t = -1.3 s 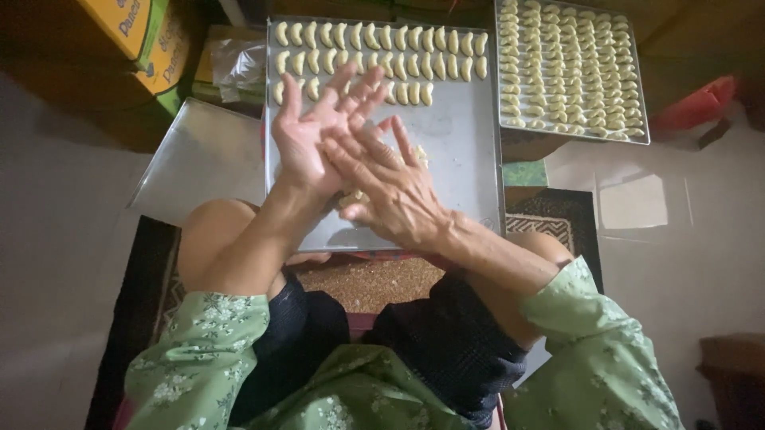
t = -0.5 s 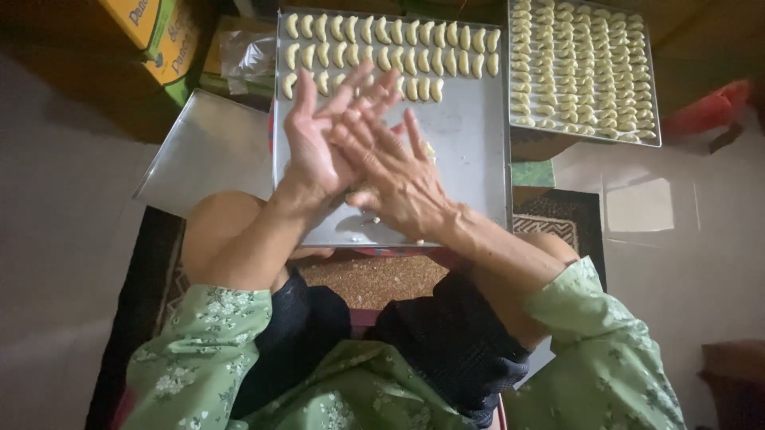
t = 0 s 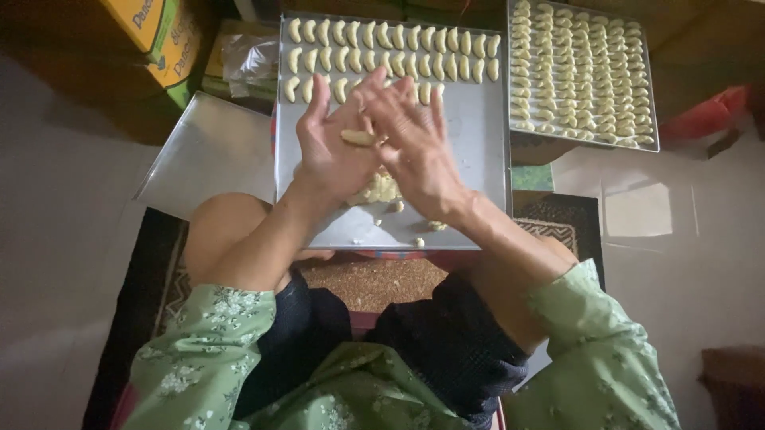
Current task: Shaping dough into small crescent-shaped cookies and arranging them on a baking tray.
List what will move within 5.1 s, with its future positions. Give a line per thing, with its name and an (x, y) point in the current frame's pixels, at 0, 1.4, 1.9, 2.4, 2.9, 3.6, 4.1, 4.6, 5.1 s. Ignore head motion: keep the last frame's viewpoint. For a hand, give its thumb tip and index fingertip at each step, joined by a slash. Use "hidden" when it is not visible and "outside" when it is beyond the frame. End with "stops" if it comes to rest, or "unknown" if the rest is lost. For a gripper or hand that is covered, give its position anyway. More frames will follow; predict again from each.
pale dough crescent: (357, 137) (409, 102) (448, 97) stops
pale dough crescent: hidden hidden hidden hidden hidden hidden hidden (422, 154) (416, 126)
left hand: (314, 75)/(387, 67) (389, 112)/(405, 99) (374, 100)/(385, 87) (361, 93)/(374, 80) (363, 92)/(373, 81) (363, 93)/(376, 82) (369, 97)/(380, 85) (368, 97)/(380, 87) (418, 134)/(417, 117)
right hand: (374, 140)/(361, 91) (430, 95)/(427, 96) (457, 91)/(452, 87) (451, 102)/(449, 84) (454, 110)/(449, 105) (434, 166)/(423, 163) (417, 180)/(418, 177) (432, 159)/(422, 151) (419, 130)/(419, 116)

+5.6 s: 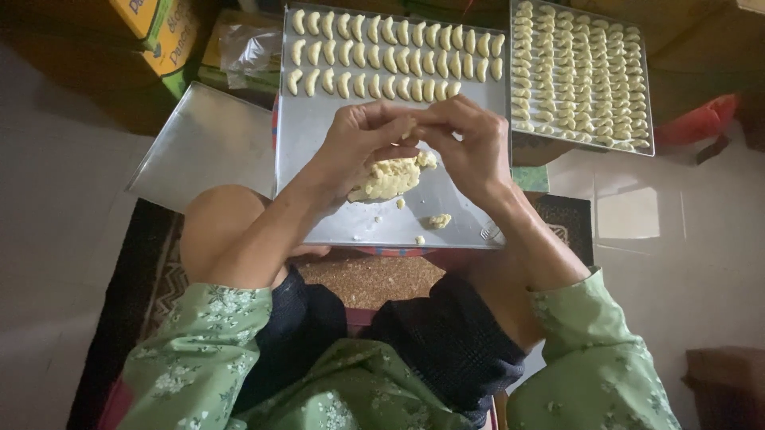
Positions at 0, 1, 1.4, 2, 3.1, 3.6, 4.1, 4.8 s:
pale dough crescent: (412, 131) hidden hidden hidden (408, 118) (411, 118) (402, 112) hidden
left hand: (417, 124)/(425, 118) (397, 103)/(412, 111) (401, 111)/(411, 114) (394, 105)/(412, 114) (408, 123)/(430, 120) (411, 116)/(423, 126) (405, 113)/(429, 128) (318, 70)/(398, 67)
right hand: (415, 129)/(413, 116) (407, 207)/(410, 203) (394, 205)/(409, 211) (396, 162)/(400, 156) (408, 128)/(401, 114) (402, 130)/(402, 95) (404, 128)/(401, 100) (353, 169)/(343, 114)

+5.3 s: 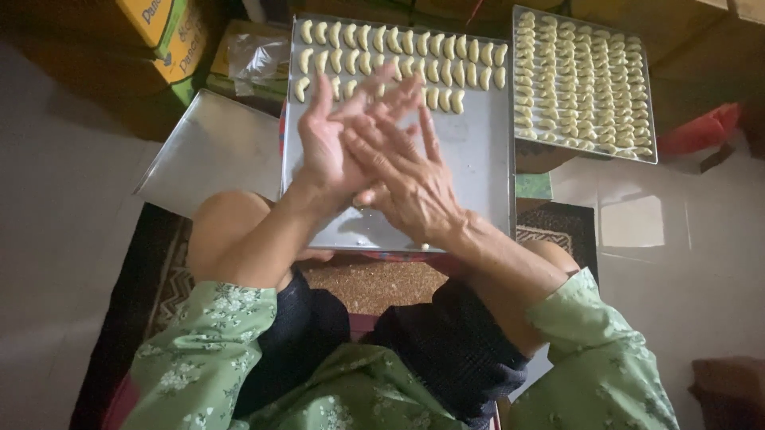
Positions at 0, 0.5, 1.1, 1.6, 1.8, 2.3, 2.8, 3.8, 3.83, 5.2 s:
pale dough crescent: hidden hidden hidden (356, 144) (361, 144) (374, 144) (415, 115) (473, 105) stops
left hand: (314, 71)/(393, 63) (300, 69)/(374, 54) (299, 72)/(370, 56) (325, 80)/(397, 75) (314, 75)/(385, 65) (342, 80)/(405, 74) (406, 113)/(418, 117) (397, 111)/(410, 104) (396, 110)/(409, 105) (388, 104)/(401, 99)
right hand: (361, 204)/(346, 133) (360, 208)/(343, 140) (358, 221)/(339, 149) (366, 194)/(352, 122) (359, 213)/(344, 141) (377, 148)/(374, 135) (428, 119)/(421, 98) (473, 99)/(473, 96) (472, 98)/(471, 95) (428, 159)/(425, 164)

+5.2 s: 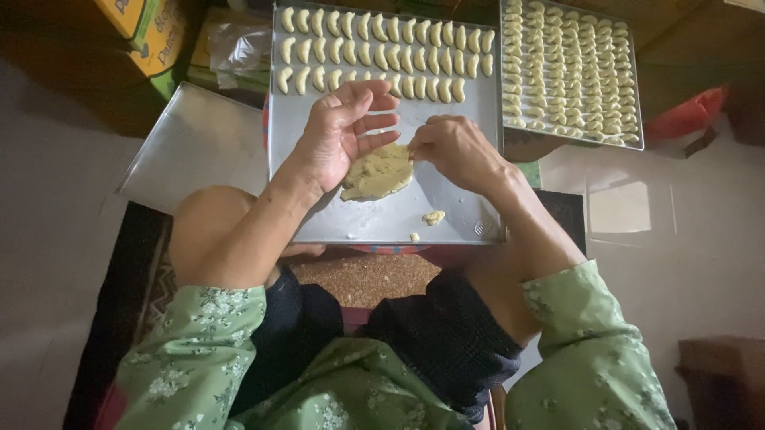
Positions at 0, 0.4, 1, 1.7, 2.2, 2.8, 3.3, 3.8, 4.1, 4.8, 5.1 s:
pale dough crescent: (414, 153) (402, 120) (388, 116) (389, 111) (401, 119) (402, 115) (402, 116) (400, 117) (399, 115) hidden hidden
left hand: (371, 94)/(386, 89) (402, 115)/(409, 107) (386, 101)/(396, 99) (389, 107)/(398, 96) (396, 114)/(404, 105) (403, 111)/(416, 123) (397, 107)/(407, 117) (396, 106)/(414, 128) (395, 107)/(407, 119) (337, 78)/(398, 82) (307, 68)/(389, 68)
right hand: (415, 150)/(413, 155) (405, 130)/(409, 116) (410, 170)/(406, 151) (416, 132)/(411, 125) (399, 125)/(395, 103) (406, 117)/(398, 105) (391, 129)/(390, 100) (394, 131)/(394, 103) (385, 139)/(392, 98) (359, 161)/(353, 129) (357, 170)/(348, 115)

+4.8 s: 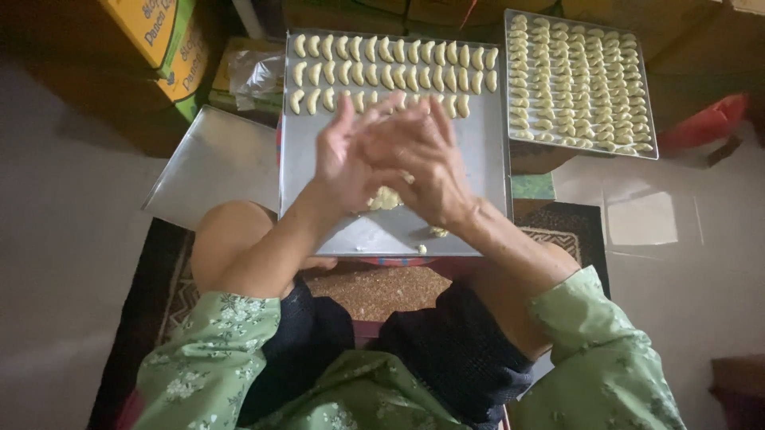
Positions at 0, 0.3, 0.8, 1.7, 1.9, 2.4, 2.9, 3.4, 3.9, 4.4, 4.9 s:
pale dough crescent: hidden hidden hidden hidden hidden hidden hidden (356, 148) (381, 127) (398, 125) (400, 125)
left hand: (344, 97)/(402, 99) (316, 89)/(394, 86) (302, 85)/(374, 72) (324, 93)/(394, 88) (307, 87)/(379, 78) (303, 85)/(377, 74) (306, 88)/(380, 79) (318, 88)/(386, 78) (370, 101)/(406, 113) (382, 117)/(400, 123) (383, 121)/(399, 123)
right hand: (365, 174)/(360, 144) (363, 183)/(354, 131) (359, 209)/(341, 149) (361, 199)/(342, 142) (358, 209)/(340, 144) (362, 211)/(340, 143) (361, 210)/(337, 139) (370, 154)/(364, 115) (399, 129)/(397, 116) (403, 128)/(405, 118) (404, 127)/(407, 115)

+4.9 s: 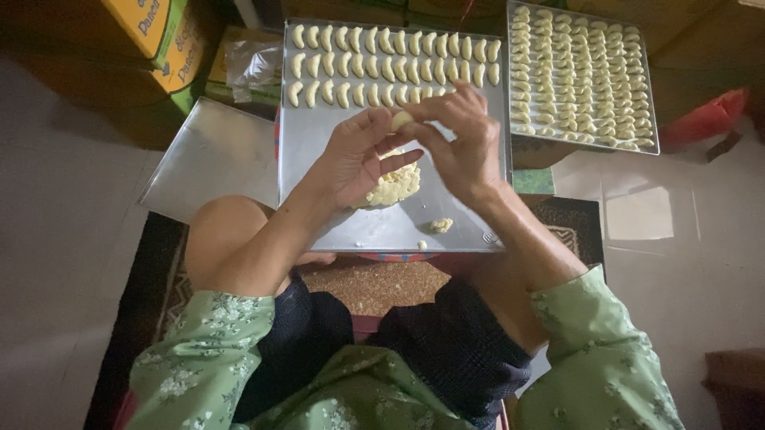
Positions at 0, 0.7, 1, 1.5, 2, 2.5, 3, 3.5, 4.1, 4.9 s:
pale dough crescent: (402, 121) (476, 101) stops
small pinch of dough: hidden hidden hidden hidden hidden hidden (388, 156) (389, 155) (405, 140) (387, 125)
left hand: (383, 116)/(399, 118) (377, 110)/(388, 101) (373, 108)/(386, 100) (369, 105)/(383, 100) (364, 101)/(377, 94) (352, 94)/(368, 89) (355, 96)/(369, 91) (356, 97)/(369, 92) (366, 106)/(374, 95) (378, 115)/(388, 105)
right hand: (405, 123)/(408, 110) (477, 105)/(480, 101) (488, 99)/(488, 106) (473, 107)/(473, 91) (474, 107)/(474, 78) (383, 159)/(379, 151) (391, 152)/(389, 154) (394, 154)/(387, 150) (408, 137)/(404, 134) (416, 139)/(407, 127)

